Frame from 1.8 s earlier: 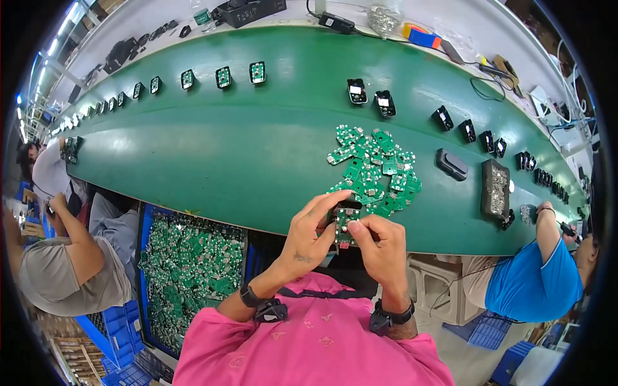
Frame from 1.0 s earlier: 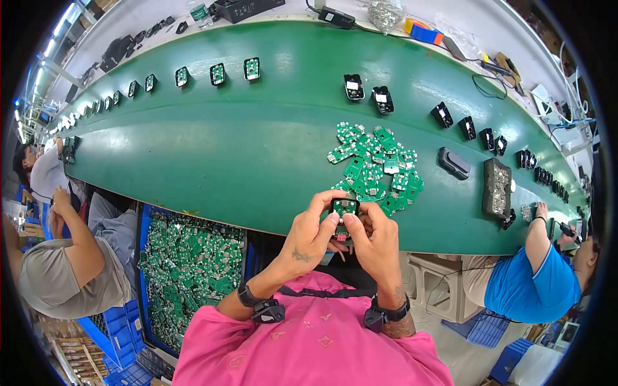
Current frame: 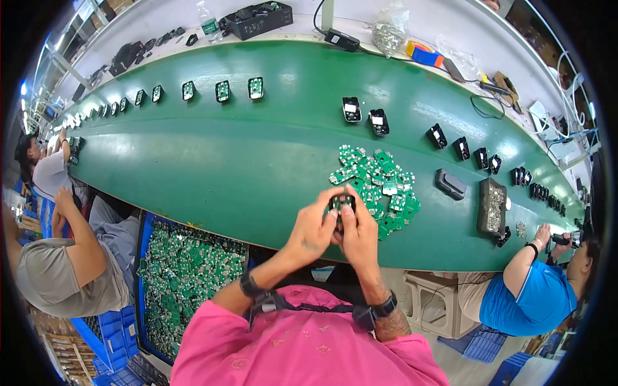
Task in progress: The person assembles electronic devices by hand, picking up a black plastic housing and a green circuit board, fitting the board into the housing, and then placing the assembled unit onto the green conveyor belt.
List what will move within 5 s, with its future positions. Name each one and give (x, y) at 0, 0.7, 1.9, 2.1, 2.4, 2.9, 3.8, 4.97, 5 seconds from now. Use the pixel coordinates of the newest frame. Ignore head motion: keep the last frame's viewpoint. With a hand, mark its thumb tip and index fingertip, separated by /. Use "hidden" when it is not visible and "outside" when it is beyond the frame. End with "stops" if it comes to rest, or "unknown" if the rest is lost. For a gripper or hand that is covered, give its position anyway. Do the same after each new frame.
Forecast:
black plastic housing: (341, 208) (286, 90) stops
green circuit board: (341, 207) (286, 89) stops
black plastic housing: (351, 110) (351, 110) (297, 222) (295, 231) (310, 235) (312, 237) (319, 235) (326, 234) (327, 233)
green circuit board: hidden hidden hidden (373, 154) (347, 209) (331, 223) (325, 238) stops
left hand: (332, 209)/(339, 189) (337, 107)/(323, 78) (314, 238)/(306, 204) (309, 235)/(315, 225) (318, 234)/(328, 235) (322, 233)/(332, 234) (319, 242)/(325, 217) (326, 241)/(329, 211) (327, 242)/(330, 212)
right hand: (344, 210)/(351, 187) (384, 235)/(385, 226) (354, 159)/(363, 157) (377, 158)/(380, 158) (359, 222)/(356, 212) (345, 235)/(343, 224) (345, 243)/(346, 241) (333, 239)/(333, 232) (333, 239)/(332, 233)

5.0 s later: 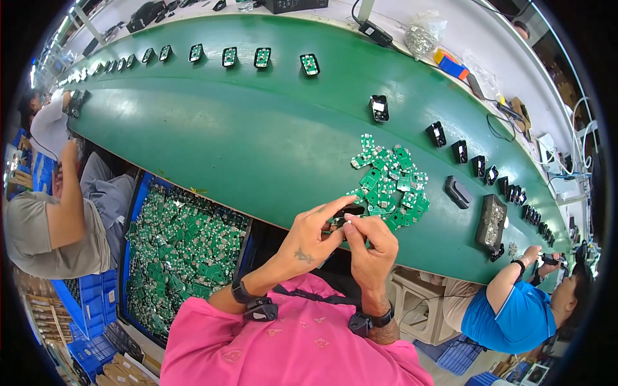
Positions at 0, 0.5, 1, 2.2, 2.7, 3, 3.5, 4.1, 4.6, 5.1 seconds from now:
black plastic housing: (347, 218) (345, 210) (353, 214) (360, 223) (365, 222) (367, 227) (361, 219) (355, 209) (320, 79) (313, 74)
green circuit board: (340, 223) (348, 218) (357, 225) (361, 227) (364, 229) (365, 231) (359, 219) (355, 208) (320, 78) (313, 73)
black plastic housing: (380, 108) (380, 108) (380, 108) (380, 108) (380, 108) (380, 108) (380, 108) (380, 108) (380, 108) (394, 87)
left hand: (341, 228)/(349, 197) (343, 225)/(352, 186) (341, 233)/(362, 200) (356, 237)/(369, 203) (357, 229)/(367, 196) (348, 228)/(365, 192) (350, 227)/(357, 198) (349, 214)/(356, 189) (317, 77)/(313, 67) (358, 120)/(353, 88)
right hand: (349, 225)/(350, 218) (358, 228)/(361, 229) (359, 235)/(363, 235) (375, 222)/(369, 230) (370, 227)/(368, 233) (371, 223)/(369, 229) (367, 219)/(373, 215) (358, 206)/(359, 188) (362, 234)/(364, 224) (377, 214)/(379, 207)

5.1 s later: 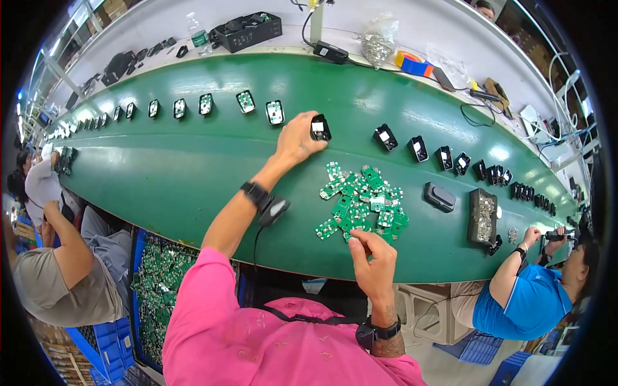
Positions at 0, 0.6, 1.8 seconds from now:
black plastic housing: (320, 128) (280, 253) (308, 291)
green circuit board: (327, 229) (327, 229) (321, 262)
left hand: (325, 148)/(316, 116) (290, 273)/(276, 235) (309, 309)/(329, 280)
right hand: (353, 240)/(354, 233) (328, 249)/(334, 237) (337, 268)/(340, 264)

